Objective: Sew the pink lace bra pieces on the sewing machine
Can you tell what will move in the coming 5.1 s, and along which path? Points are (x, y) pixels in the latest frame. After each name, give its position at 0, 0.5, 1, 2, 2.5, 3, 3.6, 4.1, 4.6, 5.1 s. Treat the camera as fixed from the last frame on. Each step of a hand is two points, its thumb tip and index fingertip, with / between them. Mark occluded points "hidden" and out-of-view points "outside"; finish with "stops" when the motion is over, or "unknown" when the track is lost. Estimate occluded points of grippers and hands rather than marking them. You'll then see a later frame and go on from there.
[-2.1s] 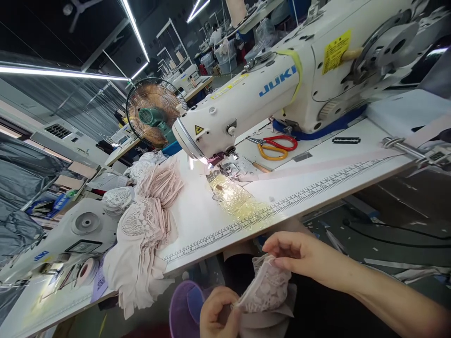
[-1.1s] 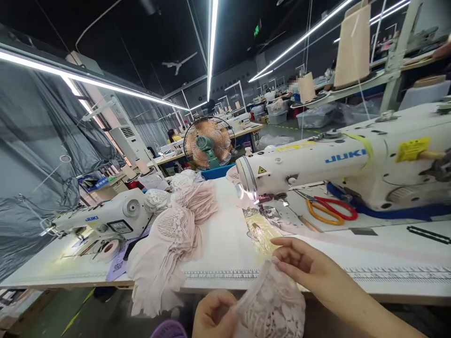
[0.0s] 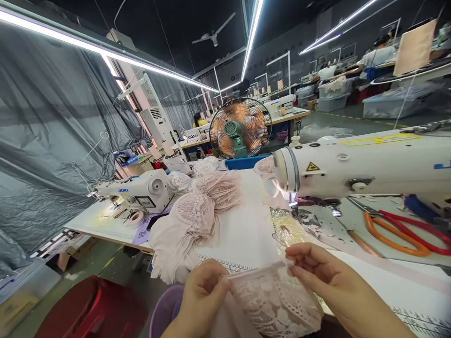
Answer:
pink lace bra piece: (271, 300) (283, 335) (282, 335) outside outside (281, 271) (276, 256) (265, 242) (269, 249) (268, 255)
left hand: (228, 279)/(229, 282) (243, 306)/(249, 307) (240, 309)/(246, 312) outside/(294, 335) (242, 299)/(267, 321) (246, 260)/(242, 225) (254, 238)/(252, 224) (259, 246)/(248, 237) (299, 244)/(296, 228) (304, 248)/(293, 233)

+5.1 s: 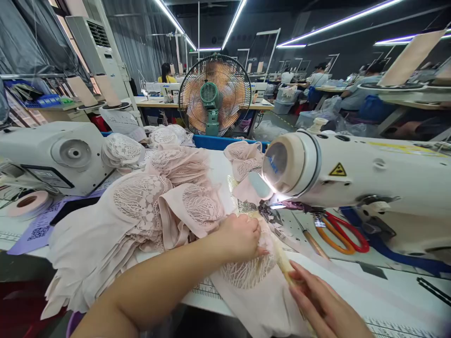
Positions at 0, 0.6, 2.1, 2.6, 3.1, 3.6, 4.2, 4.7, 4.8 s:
pink lace bra piece: (229, 258) (229, 255) (229, 242) (223, 224) (224, 224) (221, 225) (224, 224) (229, 212) (229, 207)
left hand: (270, 253)/(257, 232) (275, 249)/(261, 229) (275, 244)/(257, 230) (273, 242)/(264, 232) (272, 245)/(262, 235) (277, 267)/(269, 242) (262, 278)/(269, 250) (250, 259)/(253, 232) (249, 252)/(252, 228)
right hand: (283, 283)/(279, 257) (279, 255)/(270, 246) (273, 245)/(265, 240) (274, 245)/(266, 240) (273, 243)/(267, 237) (278, 249)/(272, 244) (278, 250)/(272, 243) (272, 245)/(268, 232) (272, 244)/(268, 231)

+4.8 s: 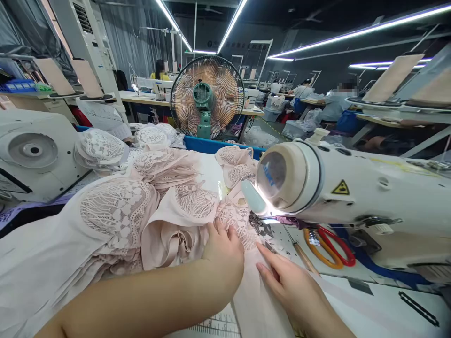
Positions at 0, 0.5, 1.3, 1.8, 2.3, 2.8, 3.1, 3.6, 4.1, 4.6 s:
pink lace bra piece: (218, 218) (216, 210) (214, 216) (218, 214) (216, 203) (215, 198) (216, 206) (212, 207) (213, 207) (215, 205)
left hand: (239, 271)/(241, 242) (235, 241)/(240, 229) (237, 267)/(238, 247) (250, 274)/(234, 232) (246, 252)/(233, 219) (242, 233)/(243, 218) (267, 298)/(266, 260) (250, 262)/(252, 231) (261, 265)/(252, 238) (258, 266)/(254, 237)
right hand: (263, 261)/(258, 244) (261, 254)/(256, 235) (264, 268)/(253, 255) (267, 277)/(255, 265) (267, 278)/(255, 262) (266, 276)/(255, 262) (270, 283)/(260, 275) (272, 283)/(259, 268) (271, 281)/(261, 267) (268, 275)/(258, 258)

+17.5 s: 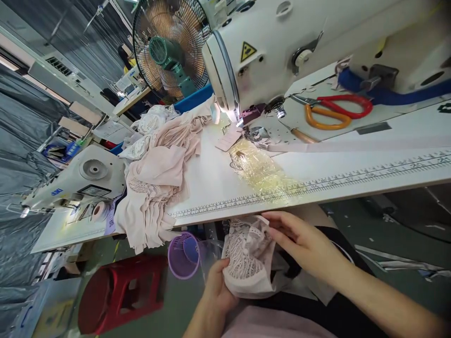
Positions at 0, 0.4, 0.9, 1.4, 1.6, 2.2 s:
pale pink lace bra with straps: (250, 255) (255, 255) (260, 258) (264, 261) (264, 260) (276, 247)
left hand: (231, 260)/(243, 255) (235, 259)/(257, 253) (244, 259)/(264, 259) (248, 265)/(263, 269) (245, 257)/(250, 253) (272, 278)/(272, 266)
right hand: (269, 225)/(262, 220) (280, 276)/(266, 277) (282, 270)/(271, 275) (281, 274)/(279, 293) (281, 274)/(281, 294) (275, 265)/(279, 278)

